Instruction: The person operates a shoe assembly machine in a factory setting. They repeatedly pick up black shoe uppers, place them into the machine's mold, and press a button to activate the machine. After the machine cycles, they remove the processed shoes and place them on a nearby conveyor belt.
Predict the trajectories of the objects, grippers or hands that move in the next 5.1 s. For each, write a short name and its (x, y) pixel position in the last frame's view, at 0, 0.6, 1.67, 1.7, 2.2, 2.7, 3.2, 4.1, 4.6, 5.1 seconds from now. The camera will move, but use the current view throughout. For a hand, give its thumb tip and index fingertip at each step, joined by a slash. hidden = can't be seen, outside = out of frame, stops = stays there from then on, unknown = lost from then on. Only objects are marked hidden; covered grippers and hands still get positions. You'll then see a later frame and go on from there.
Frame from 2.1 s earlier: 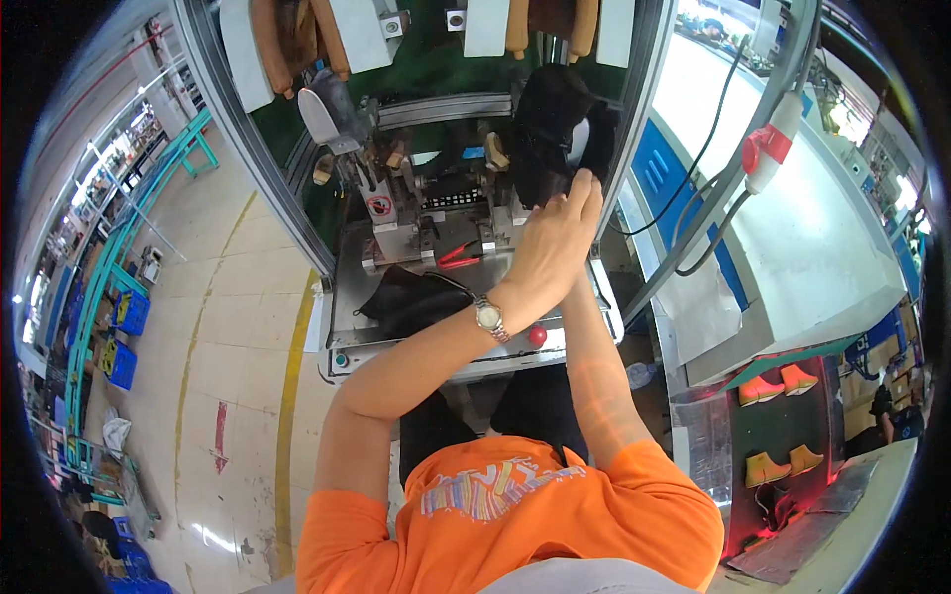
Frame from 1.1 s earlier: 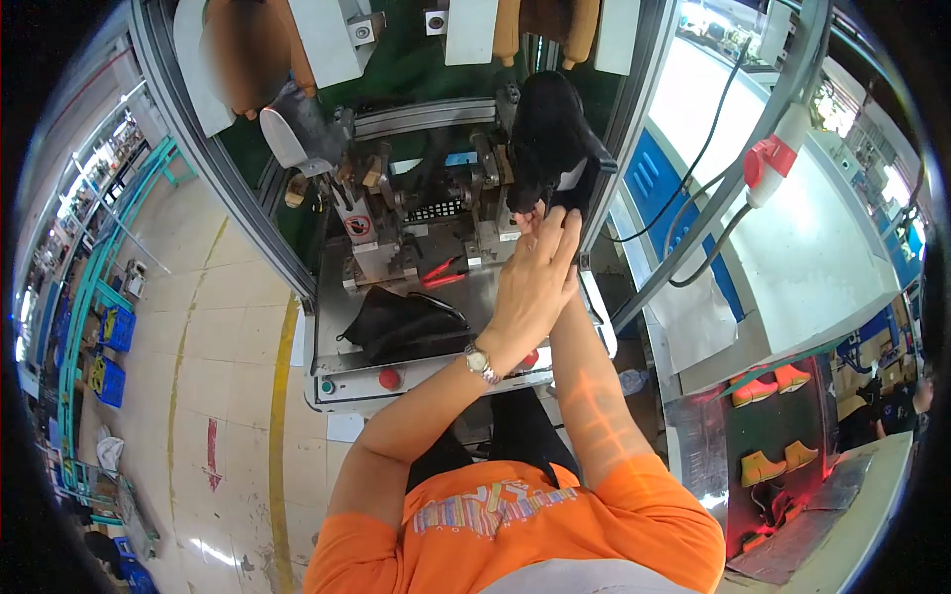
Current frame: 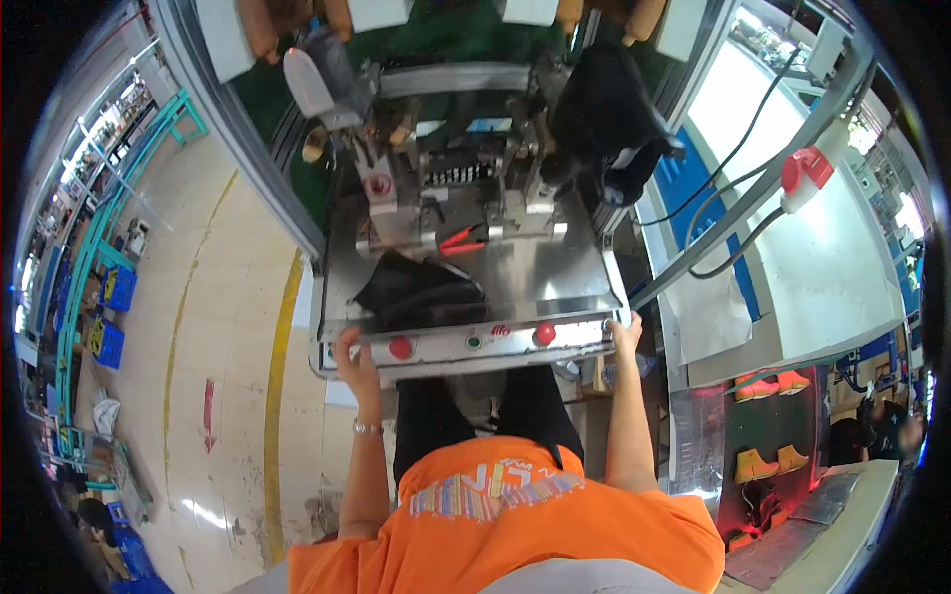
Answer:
black shoe upper: (416, 290) (411, 291) (368, 405) (365, 410) (368, 441) (401, 446) (341, 446) (343, 275) (331, 118) (353, 106)
left hand: (364, 343)/(355, 330) (370, 342)/(357, 328) (325, 364)/(359, 368) (331, 364)/(362, 369) (402, 381)/(412, 381) (429, 392)/(439, 385) (333, 425)/(369, 396) (247, 239)/(265, 233) (267, 112)/(279, 111) (306, 91)/(309, 89)
right hand: (609, 322)/(633, 312) (426, 263)/(436, 248) (431, 312)/(413, 299) (429, 318)/(408, 303) (441, 365)/(417, 351) (444, 390)/(431, 382) (411, 383)/(394, 367) (429, 234)/(392, 211) (379, 79)/(375, 61) (383, 60)/(386, 47)

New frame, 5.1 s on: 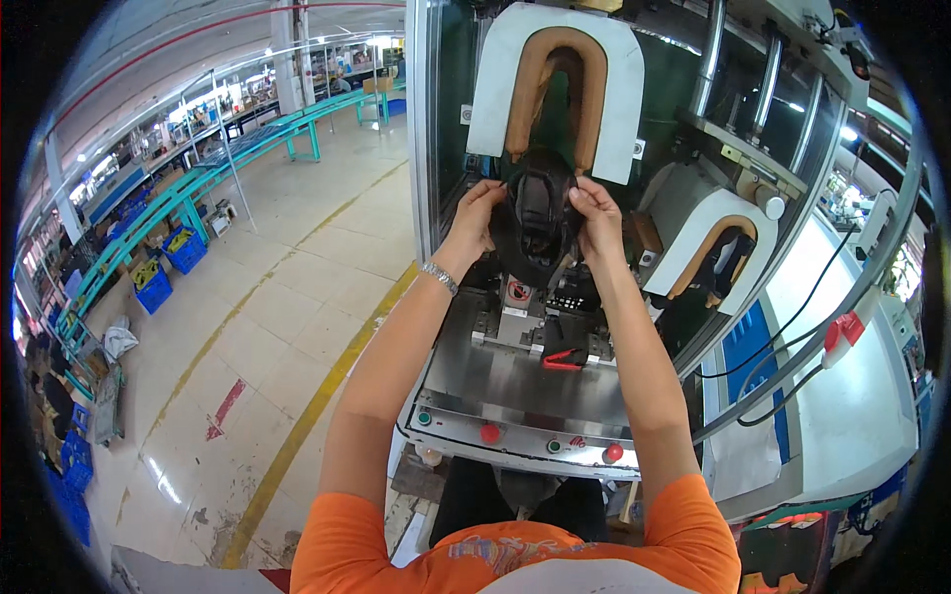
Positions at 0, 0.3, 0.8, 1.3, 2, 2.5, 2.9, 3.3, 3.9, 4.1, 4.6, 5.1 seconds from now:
black shoe upper: (716, 269) (716, 269) (716, 269) (716, 269) (716, 269) (716, 269) (716, 269) (716, 269) (716, 269) (716, 269) (716, 269) (715, 288)
black shoe upper: (536, 218) (544, 195) (538, 212) (543, 175) (539, 194) (538, 189) (542, 187) (549, 199) (558, 212) stops
left hand: (507, 189)/(510, 189) (504, 169)/(510, 168) (507, 200)/(508, 205) (551, 239)/(562, 208) (511, 277)/(534, 236) (501, 286)/(528, 244) (500, 287)/(528, 246) (508, 284)/(531, 242) (416, 425)/(398, 411) (412, 417)/(394, 409) (533, 389)/(543, 370) (661, 396)/(673, 377)
right hand: (572, 192)/(575, 180) (578, 176)/(580, 168) (581, 213)/(579, 208) (541, 282)/(538, 277) (546, 264)/(535, 259) (541, 268)/(530, 264) (537, 270)/(527, 266) (534, 271)/(527, 269) (694, 392)/(693, 388) (695, 401)/(696, 397) (685, 385)/(687, 379) (765, 308)/(772, 299)

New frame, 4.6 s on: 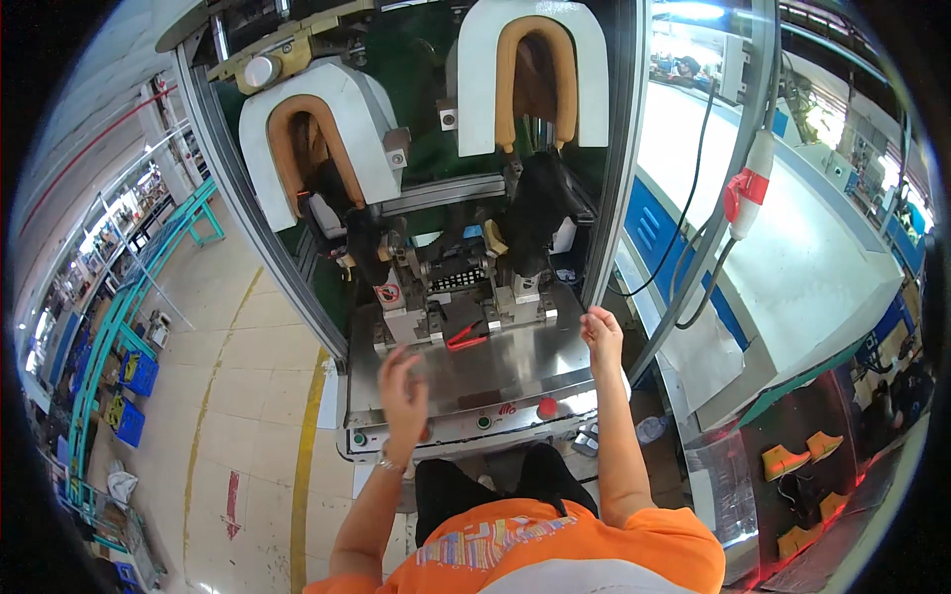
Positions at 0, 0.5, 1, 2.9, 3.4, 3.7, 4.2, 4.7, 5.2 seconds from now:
black shoe upper: (541, 205) (542, 215) (579, 442) (813, 385) (813, 385) (813, 385) (813, 385) hidden hidden
black shoe upper: (799, 495) (799, 495) hidden (758, 491) (745, 457) (666, 420) (591, 391) (556, 456) (572, 300)
left hand: (420, 381)/(418, 360) (525, 345)/(526, 323) (618, 444)/(599, 393) (519, 452)/(521, 450) (632, 418)/(643, 419) (616, 364)/(638, 381) (576, 355)/(586, 359) (554, 429)/(546, 417) (525, 249)/(534, 241)
right hand: (591, 316)/(592, 310) (592, 211)/(593, 199) (572, 328)/(573, 314) (755, 515)/(754, 524) (779, 470)/(785, 474) (721, 428)/(724, 417) (702, 389)/(695, 381) (576, 418)/(568, 417) (606, 238)/(599, 236)

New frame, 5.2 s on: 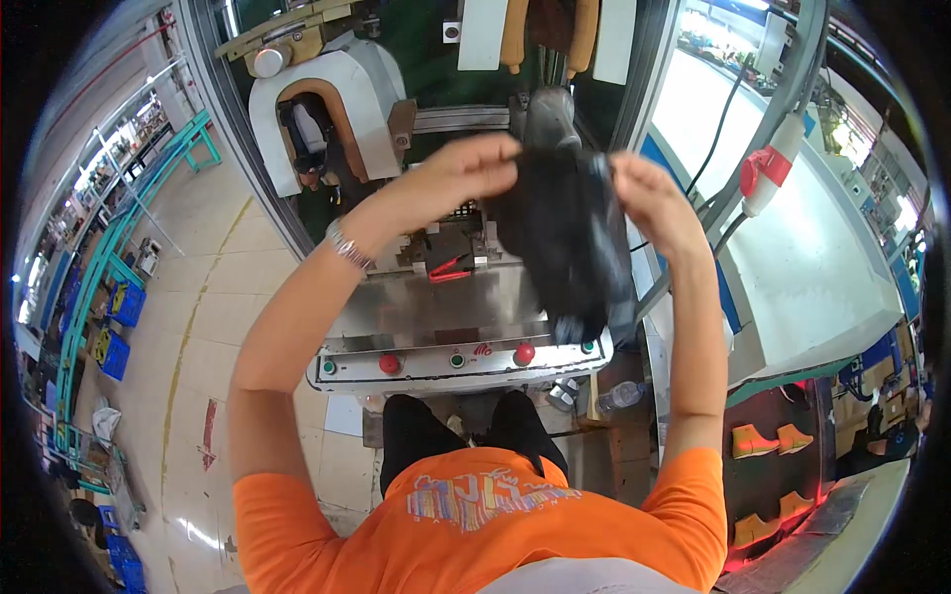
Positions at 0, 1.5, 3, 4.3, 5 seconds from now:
black shoe upper: (315, 146) (315, 146) (315, 146) (315, 146) (338, 169)
black shoe upper: (565, 238) (549, 139) (550, 143) (543, 124) (543, 124)
left hand: (519, 174)/(531, 169) (550, 271)/(566, 214) (548, 264)/(575, 217) (309, 180)/(302, 165) (297, 100)/(287, 96)
right hand: (612, 179)/(605, 176) (545, 212)/(535, 213) (545, 210)/(534, 207) (596, 346)/(615, 338) (568, 329)/(573, 309)

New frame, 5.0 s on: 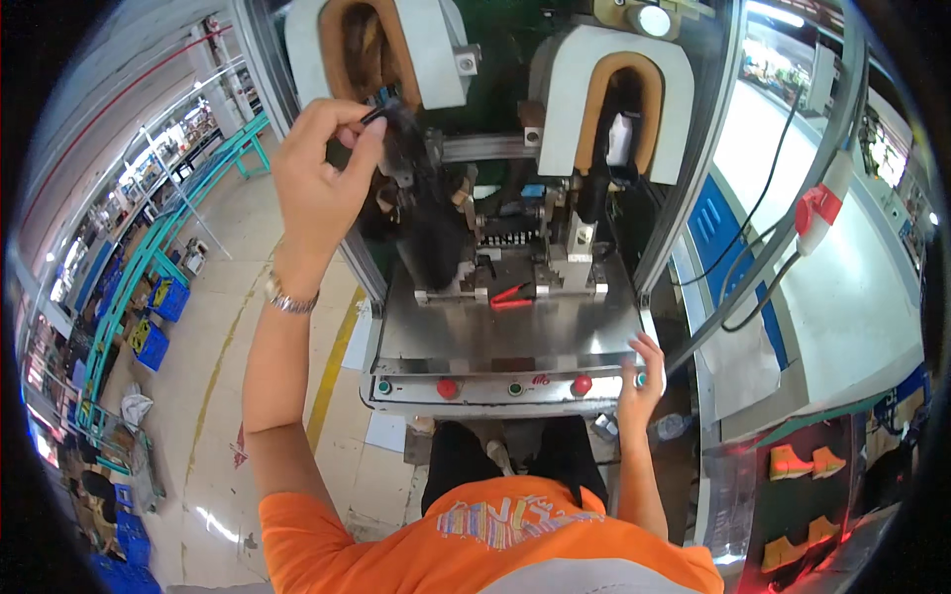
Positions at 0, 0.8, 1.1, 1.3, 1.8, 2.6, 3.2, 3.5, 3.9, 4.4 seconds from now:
black shoe upper: (421, 200) (796, 494) (808, 488) (805, 433) stops
left hand: (379, 127)/(368, 121) (762, 345)/(787, 322) (629, 314)/(637, 296) (628, 325)/(636, 309) (555, 335)/(559, 326) (546, 387)/(547, 367) (571, 402)/(572, 391) (614, 545)/(614, 545) (623, 543)/(620, 549) (612, 550)/(620, 559)
right hand: (628, 364)/(634, 344) (810, 523)/(817, 508) (833, 491)/(830, 491) (778, 449)/(775, 471) (747, 459)/(758, 461) (651, 367)/(652, 363) stops

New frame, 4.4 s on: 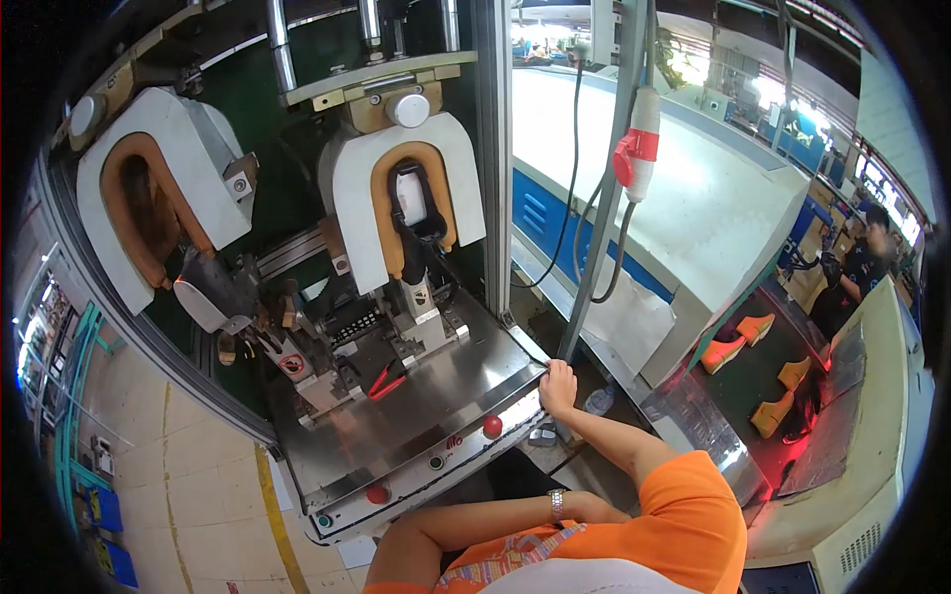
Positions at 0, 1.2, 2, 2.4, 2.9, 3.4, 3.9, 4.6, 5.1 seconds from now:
black shoe upper: (804, 404) (804, 404) (750, 408) (750, 401) (728, 385) (432, 461) (361, 534) (292, 559) (216, 324)
left hand: (620, 537)/(634, 538) (611, 519)/(607, 515) (314, 523)/(333, 526) (326, 522)/(335, 520) (478, 474)/(479, 463) (387, 406)/(416, 405) (353, 468)/(370, 468) (288, 515)/(293, 499) (181, 302)/(176, 296)
right hand: (548, 373)/(549, 364) (543, 372)/(547, 365) (758, 435)/(763, 446) (755, 421)/(749, 423) (764, 379)/(768, 376) (495, 442)/(501, 431) (376, 459)/(340, 442) (357, 456)/(360, 442) (233, 255)/(231, 252)

